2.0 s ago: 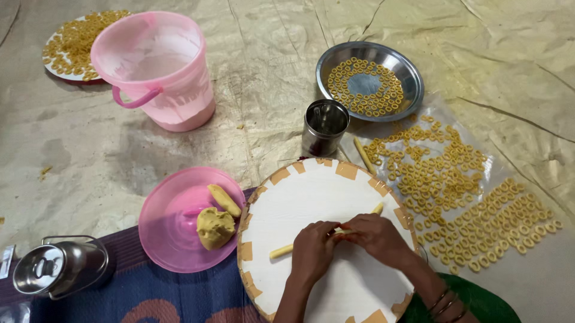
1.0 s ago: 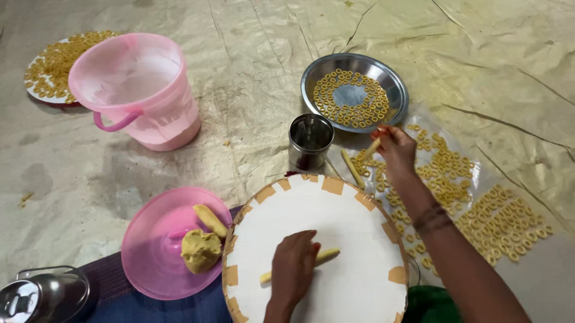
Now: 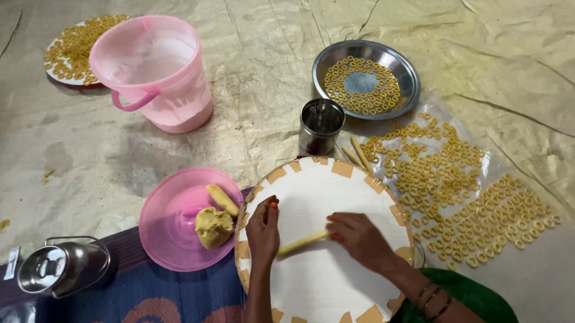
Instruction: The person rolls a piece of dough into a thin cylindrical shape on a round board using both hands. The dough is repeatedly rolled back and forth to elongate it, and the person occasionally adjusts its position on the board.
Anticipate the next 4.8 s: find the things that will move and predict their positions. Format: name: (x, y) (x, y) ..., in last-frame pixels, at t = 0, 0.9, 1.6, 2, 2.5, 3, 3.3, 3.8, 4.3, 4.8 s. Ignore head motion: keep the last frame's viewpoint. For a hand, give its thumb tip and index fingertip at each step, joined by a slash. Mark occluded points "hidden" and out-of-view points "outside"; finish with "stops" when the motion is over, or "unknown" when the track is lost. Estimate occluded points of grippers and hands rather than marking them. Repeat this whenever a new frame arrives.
long yellow dough roll: (311, 240) (324, 221) (318, 204) (326, 226) (324, 224) (325, 225) (325, 223) (316, 207) (328, 224) (326, 227)
left hand: (275, 204)/(274, 198) (258, 202)/(265, 191) (254, 202)/(264, 191) (257, 199)/(267, 189) (253, 200)/(264, 189) (252, 200)/(264, 189) (252, 198)/(265, 188) (247, 203)/(262, 192) (245, 203)/(260, 190) (241, 204)/(256, 191)
right hand: (332, 238)/(330, 225) (301, 213)/(303, 183) (290, 177)/(301, 153) (302, 212)/(307, 183) (307, 229)/(313, 199) (309, 232)/(315, 203) (296, 250)/(302, 217) (280, 213)/(282, 185) (285, 247)/(285, 216) (285, 248)/(284, 220)

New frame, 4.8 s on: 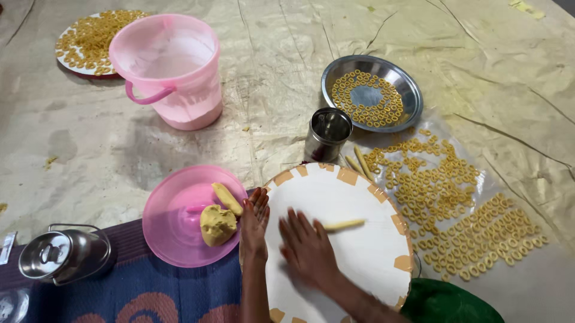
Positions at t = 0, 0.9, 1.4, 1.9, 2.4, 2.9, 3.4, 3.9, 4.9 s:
long yellow dough roll: (324, 229) (323, 226) (317, 216) (329, 250) (312, 210) (336, 255) (320, 219) (328, 239) (327, 221)
left hand: (243, 201)/(257, 190) (240, 200)/(253, 187) (236, 201)/(248, 187) (242, 200)/(252, 187) (243, 201)/(252, 187) (257, 199)/(266, 188) stops
right hand: (284, 247)/(284, 220) (279, 245)/(279, 216) (267, 219)/(269, 193) (288, 296)/(295, 256) (278, 189)/(283, 164) (320, 286)/(322, 250) (291, 204)/(293, 177) (306, 247)/(308, 217) (326, 197)/(322, 173)

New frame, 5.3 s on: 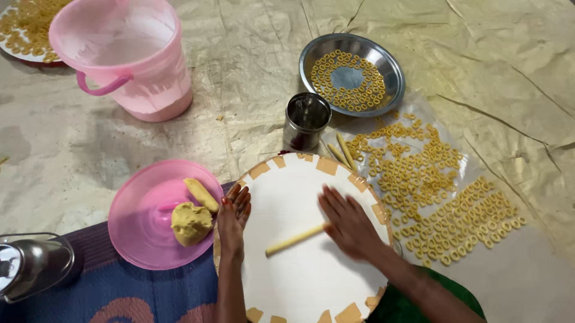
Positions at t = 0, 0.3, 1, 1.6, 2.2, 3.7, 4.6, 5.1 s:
long yellow dough roll: (313, 233) (319, 243) (325, 234) (312, 204) (326, 242) (307, 207) (307, 206) (325, 245)
left hand: (223, 198)/(237, 186) (225, 198)/(236, 187) (226, 197)/(238, 185) (218, 197)/(236, 185) (213, 197)/(230, 184) (211, 198)/(224, 183) (221, 198)/(234, 186) (221, 198)/(234, 187)
right hand: (325, 225)/(321, 196) (334, 242)/(330, 212) (343, 235)/(337, 206) (301, 178)/(300, 154) (281, 287)/(276, 253) (257, 189)/(257, 163) (272, 175)/(272, 152) (328, 252)/(324, 220)

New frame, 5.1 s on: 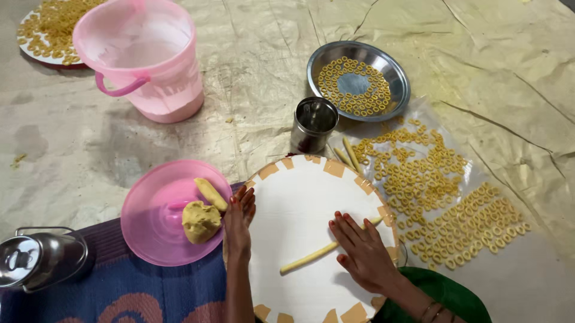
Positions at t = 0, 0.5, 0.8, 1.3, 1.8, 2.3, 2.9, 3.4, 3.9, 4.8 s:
long yellow dough roll: (332, 247) (319, 207) (314, 209) (316, 218) (303, 225) (309, 229) stops
short yellow dough stick: hidden hidden hidden (344, 203) (347, 204) (384, 184) (393, 165) (391, 164) (356, 167) (350, 163)
left hand: (231, 199)/(243, 188) (233, 201)/(243, 191) (295, 216)/(285, 200) (325, 222)/(321, 213) (327, 223)/(326, 216) (333, 230)/(329, 215) (319, 220)/(316, 208) (308, 213)/(304, 203) (303, 214)/(300, 203) (267, 210)/(258, 200)
right hand: (335, 253)/(331, 221) (311, 174)/(308, 152) (324, 213)/(320, 202) (330, 217)/(323, 207) (336, 215)/(330, 208) (387, 183)/(383, 172) (413, 166)/(411, 162) (397, 166)/(397, 161) (369, 168)/(368, 160) (331, 223)/(329, 205)

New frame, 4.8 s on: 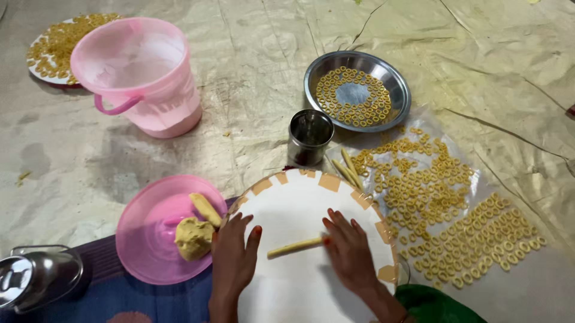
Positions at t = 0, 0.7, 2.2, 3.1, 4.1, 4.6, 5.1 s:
long yellow dough roll: (304, 245) (303, 227) (299, 230) (299, 242) (304, 251) (287, 210) (304, 250)
left hand: (258, 228)/(251, 217) (245, 223)/(237, 209) (240, 220)/(233, 207) (240, 219)/(235, 206) (325, 282)/(295, 250) (289, 193)/(260, 174) (330, 277)/(299, 243)
right hand: (327, 240)/(325, 221) (292, 220)/(292, 192) (258, 218)/(260, 190) (253, 254)/(255, 221) (374, 210)/(369, 201) (380, 210)/(371, 204) (378, 208)/(368, 205)

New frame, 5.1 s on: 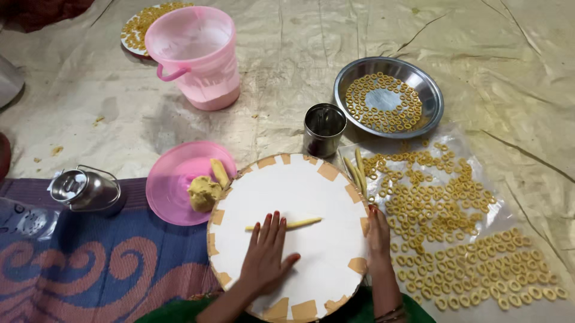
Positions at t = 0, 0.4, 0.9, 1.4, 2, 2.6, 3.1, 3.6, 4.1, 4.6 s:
long yellow dough roll: (283, 225) (283, 204) (287, 226) (286, 199) (291, 228) (292, 215) (291, 204) (294, 224) (292, 196) (294, 230)
left hand: (299, 255)/(280, 218) (316, 189)/(293, 165) (330, 250)/(311, 212) (326, 180)/(304, 157) (348, 257)/(327, 218) (349, 226)/(328, 193) (322, 197)/(300, 168) (332, 251)/(307, 213) (319, 179)/(295, 155) (323, 260)/(301, 220)

